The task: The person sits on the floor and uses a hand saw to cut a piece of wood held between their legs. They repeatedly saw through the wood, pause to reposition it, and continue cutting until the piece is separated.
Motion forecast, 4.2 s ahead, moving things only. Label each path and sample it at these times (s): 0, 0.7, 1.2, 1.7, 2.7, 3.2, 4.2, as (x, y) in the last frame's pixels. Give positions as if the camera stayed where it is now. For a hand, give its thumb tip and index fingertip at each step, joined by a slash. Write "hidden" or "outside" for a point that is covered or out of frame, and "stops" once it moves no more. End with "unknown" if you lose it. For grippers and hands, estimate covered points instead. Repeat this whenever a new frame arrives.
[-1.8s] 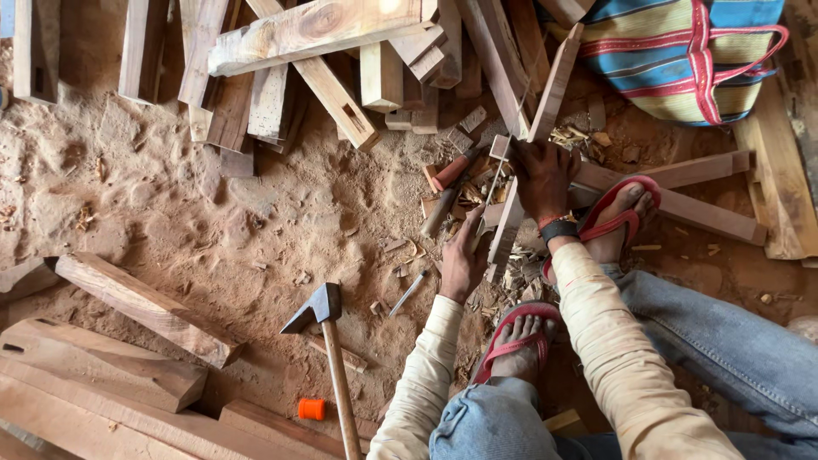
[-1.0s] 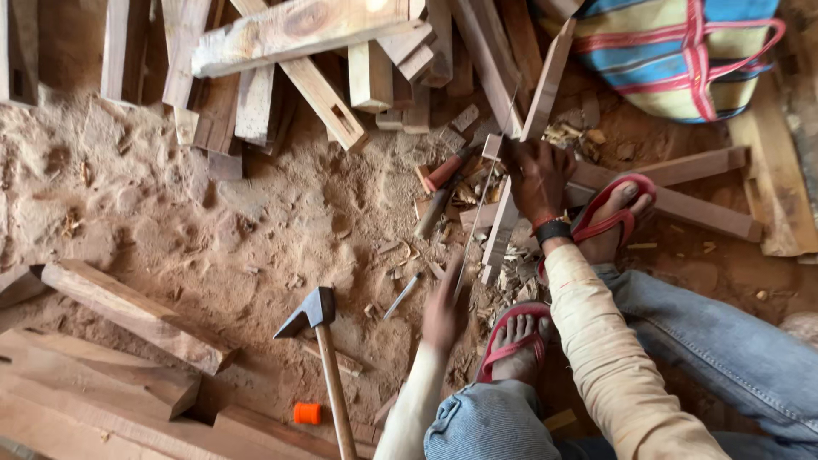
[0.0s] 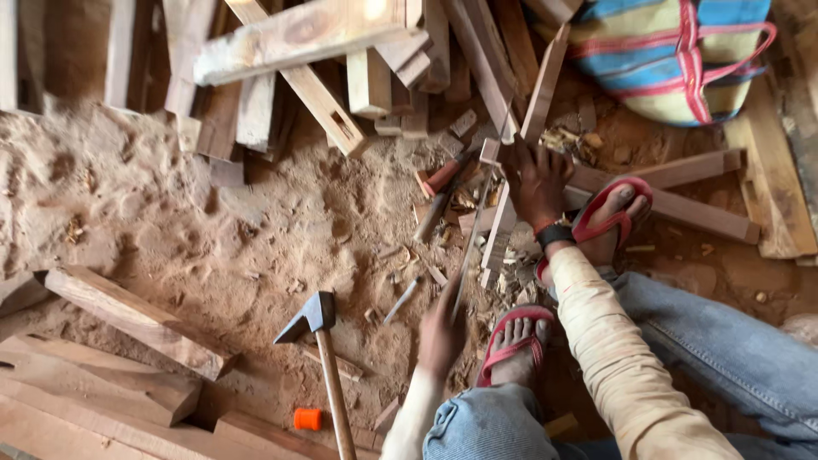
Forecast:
hand saw with pale curved handle: (468, 253) (481, 214) (459, 295) (450, 310) (487, 184) (458, 277) (474, 224)
left hand: (465, 299)/(458, 271) (470, 269)/(465, 242) (447, 365)/(438, 334) (442, 370)/(433, 338) (475, 235)/(471, 205) (450, 329)/(443, 303) (459, 284)/(456, 258)
right hand: (503, 162)/(518, 132) (506, 165)/(518, 131) (514, 173)/(517, 135) (518, 170)/(514, 135) (510, 168)/(517, 135) (520, 164)/(517, 134) (520, 170)/(516, 138)

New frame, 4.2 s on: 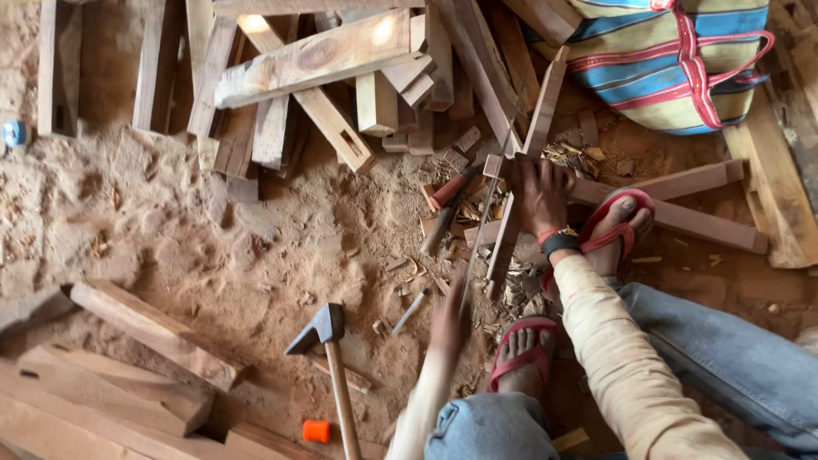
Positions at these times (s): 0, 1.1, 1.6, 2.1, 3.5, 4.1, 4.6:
hand saw with pale curved handle: (479, 236) (462, 300) (504, 162) (483, 223) (502, 170) (491, 197) (469, 261)
left hand: (466, 296)/(462, 271) (457, 384)/(441, 356) (489, 237)/(482, 201) (474, 285)/(468, 253) (484, 226)/(484, 196) (481, 251)/(474, 221) (462, 317)/(455, 288)
right hand: (523, 184)/(519, 153) (551, 186)/(551, 152) (544, 185)/(544, 160) (545, 182)/(546, 165) (546, 182)/(550, 165) (542, 181)/(550, 163) (544, 186)/(551, 170)

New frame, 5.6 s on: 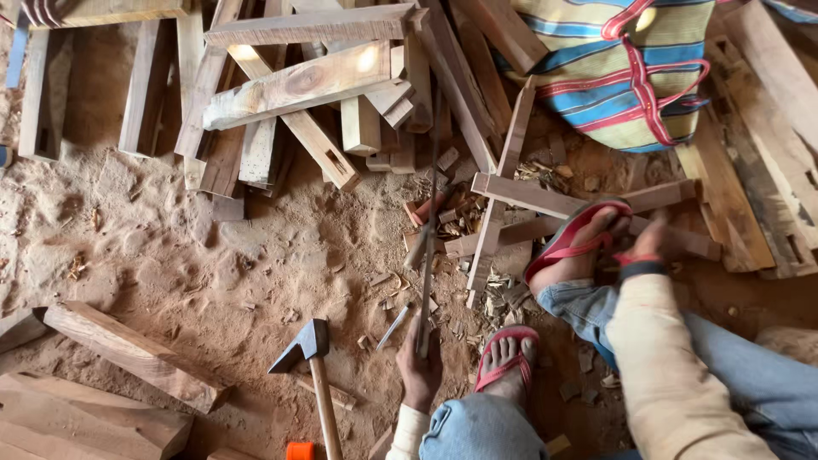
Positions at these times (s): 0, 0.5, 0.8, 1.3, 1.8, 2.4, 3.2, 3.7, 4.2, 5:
hand saw with pale curved handle: (429, 249) (435, 278) (424, 270) (435, 245) (436, 255) (445, 284) (466, 239) (459, 260) (479, 194) (447, 304)
slim wooden rail with tenon ends: (596, 215) (595, 204) (683, 146) (644, 85) (604, 202) (593, 211) stops
left hand: (435, 333)/(419, 314) (445, 347)/(430, 326) (431, 355)/(412, 337) (439, 342)/(421, 325) (441, 343)/(422, 323) (447, 339)/(432, 314) (462, 301)/(453, 273) (453, 314)/(447, 287) (471, 255)/(463, 224) (440, 361)/(434, 333)
right hand: (678, 197)/(683, 195) (641, 200)/(632, 198) (773, 139)/(768, 114) (618, 126)/(646, 98) (559, 197)/(546, 157) (546, 205)/(525, 176) (493, 192)/(491, 176) (493, 193)/(489, 177) (494, 192)/(492, 176) (491, 195)/(500, 165)

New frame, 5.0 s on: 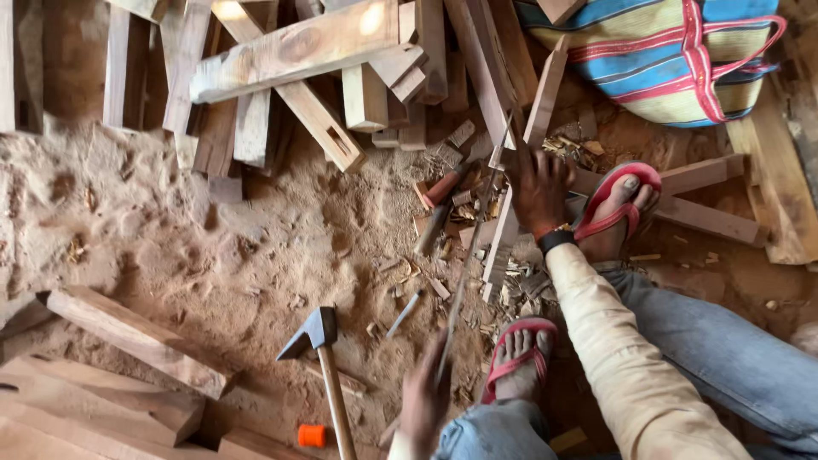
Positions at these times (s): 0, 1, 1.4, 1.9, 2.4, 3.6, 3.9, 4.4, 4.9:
hand saw with pale curved handle: (460, 291) (490, 191) (455, 308) (451, 315) (474, 235) (485, 193) (450, 320) (447, 331) (475, 228)
left hand: (453, 351)/(446, 322) (479, 250)/(470, 220) (445, 382)/(436, 357) (449, 366)/(439, 338) (463, 305)/(454, 275) (472, 270)/(465, 237) (443, 371)/(433, 343) (436, 388)/(422, 360) (463, 293)/(454, 263)

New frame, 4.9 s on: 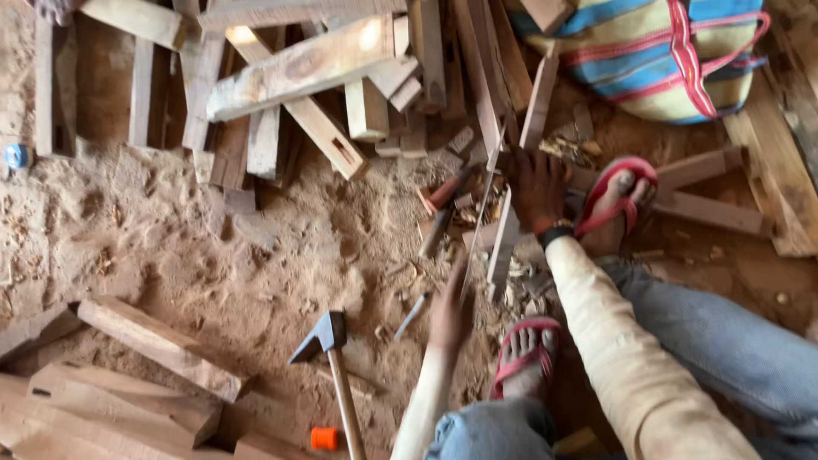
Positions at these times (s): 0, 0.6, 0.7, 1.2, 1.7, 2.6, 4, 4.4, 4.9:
hand saw with pale curved handle: (478, 230) (486, 208) (461, 301) (488, 189) (483, 206) (450, 307) (400, 326) (291, 312) (287, 314)
left hand: (469, 294)/(459, 265) (474, 281)/(465, 251) (460, 342)/(448, 314) (478, 258)/(468, 227) (472, 275)/(461, 249) (450, 363)/(436, 330) (419, 368)/(398, 353) (333, 363)/(312, 356) (361, 239)/(340, 226)
right hand: (512, 175)/(515, 145) (514, 177)/(515, 147) (522, 180)/(517, 145) (511, 176)/(513, 146) (508, 180)/(513, 148) (507, 177)/(515, 147) (504, 187)/(515, 145) (505, 264)/(524, 238) (494, 280)/(493, 270)

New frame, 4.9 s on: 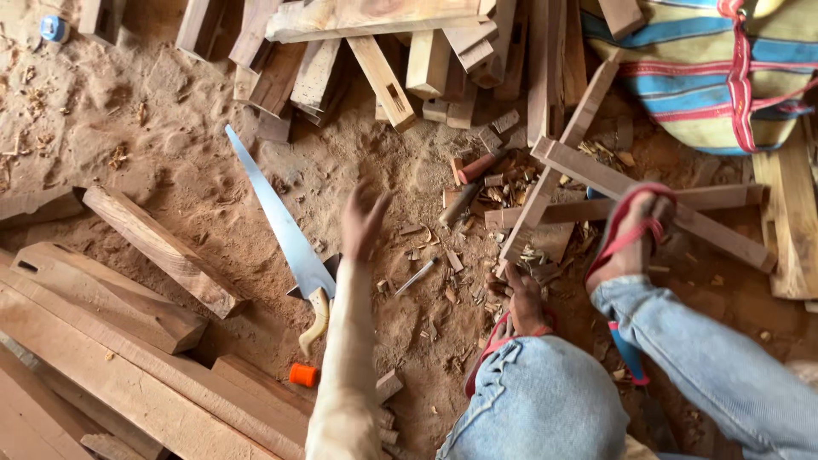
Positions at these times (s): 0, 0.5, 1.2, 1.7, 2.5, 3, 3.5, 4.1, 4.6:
slim wooden rail with tenon ends: (653, 204) (653, 204) (653, 204) (653, 204) (653, 204) (641, 202) (546, 185) (385, 303) (400, 301)
slim wooden rail with tenon ends: (624, 207) (624, 207) (624, 207) (624, 207) (624, 207) (624, 207) (624, 207) (636, 211) (746, 164)
narrow wooden slat: (557, 164) (561, 162) (568, 163) (574, 161) (571, 153) stops
light wooden bar with mortise slot: (368, 49) (340, 64) (420, 239) (445, 235) (462, 220) stops
thick pale beam with dark knot: (378, 13) (371, 18) (368, 140) (355, 141) stops
left hand: (389, 191)/(368, 176) (341, 140)/(349, 139) (467, 298)/(462, 294) (527, 305)/(520, 295) (524, 260)/(498, 230) (522, 255)/(507, 217) (485, 271)/(469, 237) (422, 370)/(394, 362) (421, 362)/(393, 342)
right hand: (501, 264)/(501, 256) (505, 268)/(498, 264) (529, 263)/(513, 261) (540, 257)/(524, 258) (585, 217)/(598, 217) (621, 207)/(613, 169) (537, 218)/(515, 208) (614, 220)/(603, 196) (679, 187)/(677, 170)

